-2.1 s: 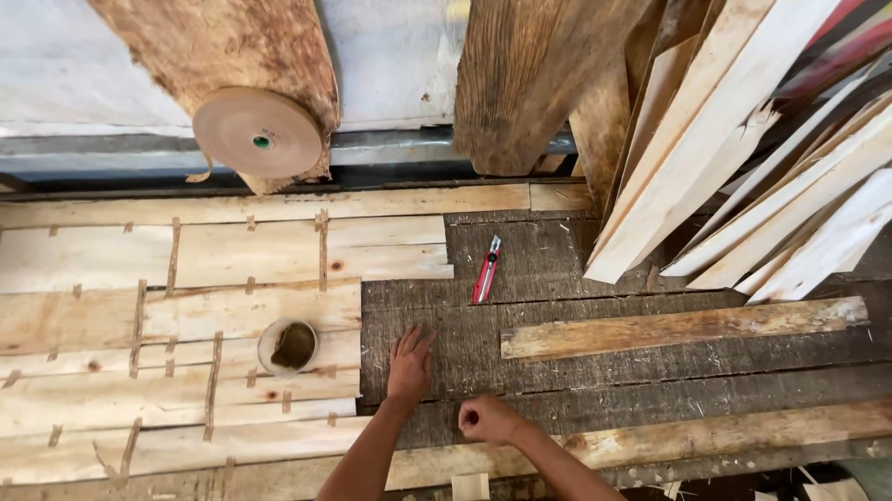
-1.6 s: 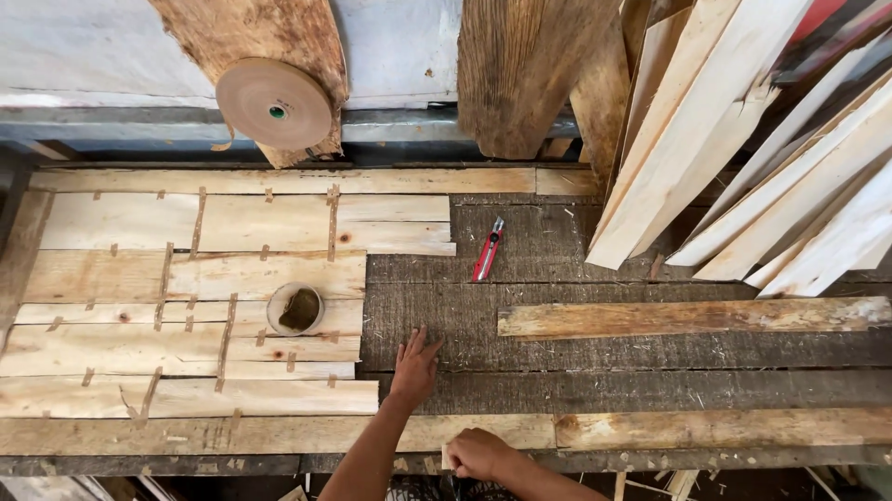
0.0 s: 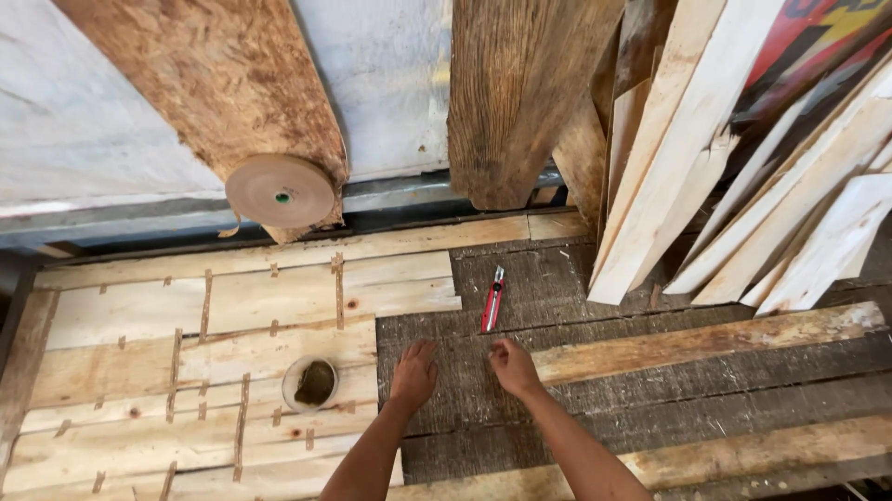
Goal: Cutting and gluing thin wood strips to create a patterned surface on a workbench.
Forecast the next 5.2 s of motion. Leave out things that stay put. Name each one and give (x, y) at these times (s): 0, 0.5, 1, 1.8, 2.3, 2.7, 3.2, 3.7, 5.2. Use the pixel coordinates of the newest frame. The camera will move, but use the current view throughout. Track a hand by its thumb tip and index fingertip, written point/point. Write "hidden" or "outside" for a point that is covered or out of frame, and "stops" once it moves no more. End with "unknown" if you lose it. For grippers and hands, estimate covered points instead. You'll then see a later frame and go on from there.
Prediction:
red utility knife: (493, 302) (484, 295) (457, 291) (449, 290) (450, 296) (458, 304) stops
left hand: (434, 364)/(435, 342) (429, 300)/(431, 275) (428, 303)/(438, 279) (428, 303)/(439, 277) (434, 297)/(441, 275) (440, 296)/(442, 276) stops
right hand: (489, 354)/(492, 346) (476, 301)/(497, 282) (457, 307)/(469, 277) (450, 305)/(461, 275) (449, 315)/(462, 284) (459, 323)/(472, 294) (454, 326)/(466, 295) stops

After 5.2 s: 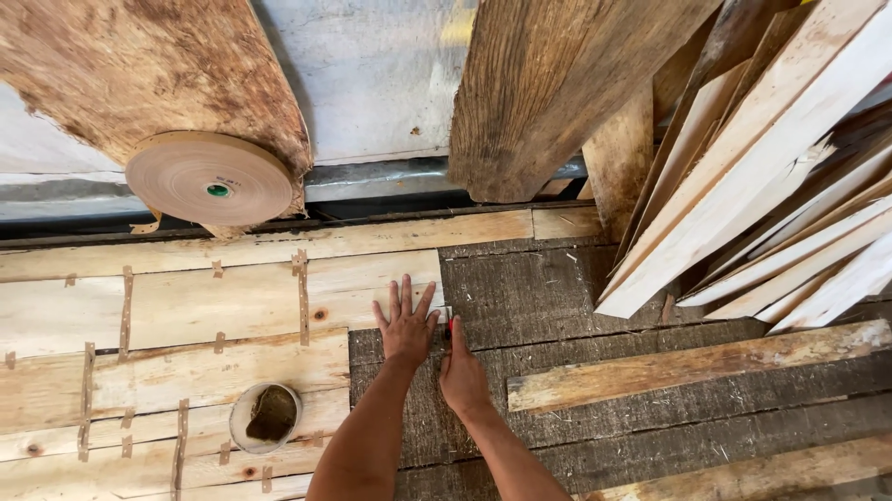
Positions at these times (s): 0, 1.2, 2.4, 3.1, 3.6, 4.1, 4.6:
red utility knife: (450, 334) (452, 335) (449, 331) (450, 341) (449, 344) (470, 353) (500, 339)
right hand: (446, 355)/(464, 316) (446, 357)/(465, 320) (444, 354)/(463, 317) (444, 366)/(463, 325) (444, 367)/(462, 327) (467, 355)/(480, 322) (461, 332)/(469, 313)

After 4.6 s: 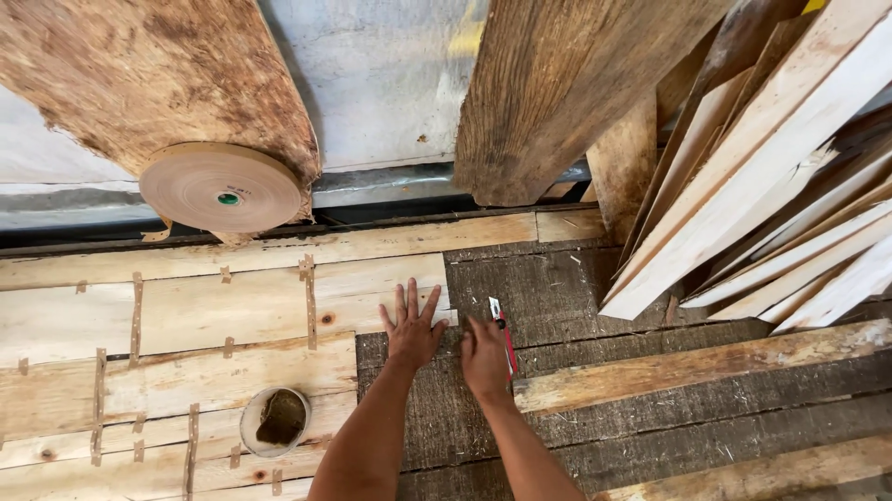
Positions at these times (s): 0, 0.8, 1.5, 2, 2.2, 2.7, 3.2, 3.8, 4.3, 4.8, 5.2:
tiny veneer offcut: (453, 317) (457, 313) (476, 302) (476, 302) (476, 302) (476, 302) (476, 302) (476, 302) (471, 302) (469, 308) hidden
right hand: (466, 333)/(474, 315) (456, 312)/(460, 315) (452, 329)/(459, 321) (462, 327)/(467, 323) (459, 331)/(462, 322) (454, 326)/(458, 325) (458, 327)/(457, 323) (472, 317)/(474, 315) (470, 309)/(469, 301) (468, 312)/(467, 305) (466, 316)/(469, 311)

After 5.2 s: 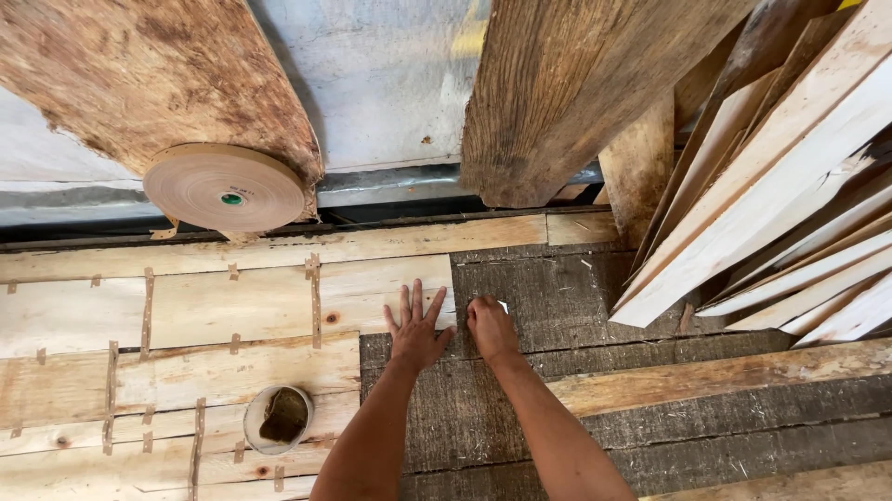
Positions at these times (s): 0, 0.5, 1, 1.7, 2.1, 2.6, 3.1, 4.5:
long brown mottled wood strip: (716, 377) (716, 377) (716, 377) (716, 377) (716, 377) (692, 374) (679, 366) (872, 399)
left hand: (456, 328)/(443, 288) (446, 327)/(445, 294) (477, 427)/(477, 403) outside outside/(510, 498) (592, 434)/(587, 394) (593, 417)/(589, 369) (644, 462)/(625, 424)
right hand: (471, 317)/(474, 313) (483, 368)/(483, 361) (495, 494)/(495, 488) outside outside (671, 428)/(675, 393) (701, 405)/(693, 357) (791, 429)/(793, 405)

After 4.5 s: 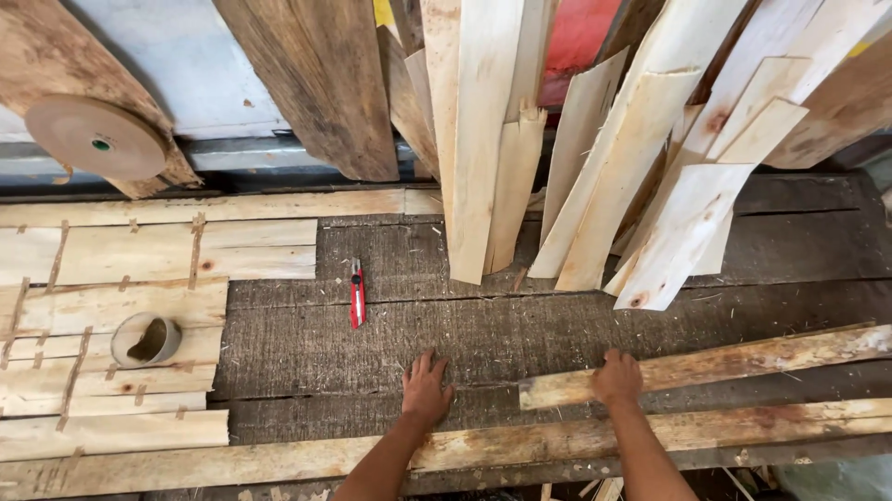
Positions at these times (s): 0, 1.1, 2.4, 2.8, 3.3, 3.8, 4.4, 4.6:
long brown mottled wood strip: (711, 366) (674, 379) stops
long pale veneer strip: (481, 132) (481, 132) (492, 236) (449, 281) (418, 260) (201, 244) (237, 242) (250, 229)
left hand: (452, 386)/(444, 356) (440, 340)/(431, 320) (393, 316)/(397, 325) (403, 330)/(406, 335) (395, 322)/(399, 329) (273, 293)/(291, 302) (276, 258)/(280, 264) (285, 244)/(291, 249)
right hand: (597, 372)/(605, 354) (487, 296)/(500, 277) (457, 279)/(455, 295) (435, 310)/(433, 321) (418, 293)/(414, 298) (316, 348)/(332, 289) (368, 257)/(352, 213) (364, 252)/(359, 206)

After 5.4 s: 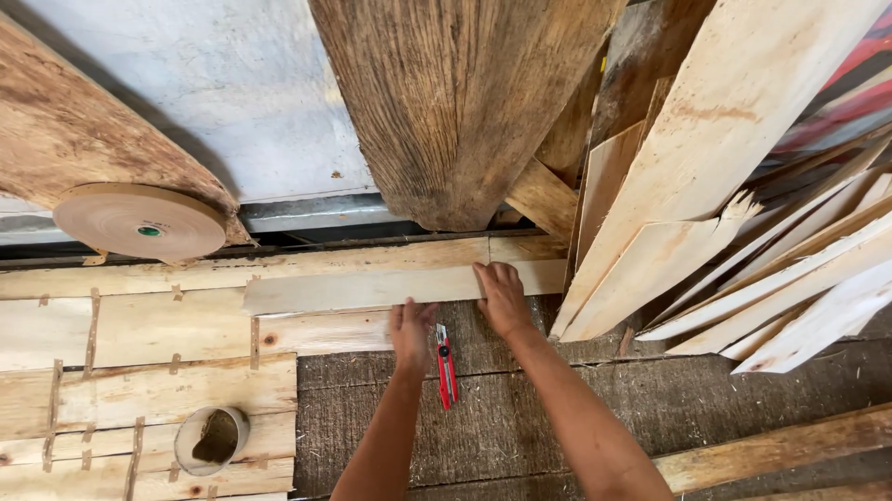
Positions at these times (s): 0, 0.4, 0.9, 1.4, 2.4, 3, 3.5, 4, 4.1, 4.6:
brownish veneer pieces: (544, 195) (544, 195) (544, 195) (544, 195) (554, 162) (582, 166) (510, 208) (358, 333) (380, 384) (441, 457)
bunch of wide pale veneer sheets: (697, 160) (697, 160) (697, 160) (697, 160) (669, 136) (707, 132) (693, 134) (684, 146) stops
left hand: (411, 301)/(417, 299) (413, 301)/(423, 300) (451, 303)/(457, 309) (523, 221)/(505, 202) (557, 198)/(551, 188) (565, 204)/(563, 200) (519, 247)/(513, 239) (380, 355)/(364, 338) (369, 384)/(358, 369) (387, 451)/(406, 473)
right hand: (477, 307)/(475, 263) (470, 281)/(493, 239) (555, 222)/(539, 214) (518, 254)/(510, 251) (571, 223)/(666, 200) (614, 228)/(695, 201) (601, 225)/(690, 200) (473, 345)/(497, 289) (446, 397)/(451, 344) (471, 440)/(476, 437)

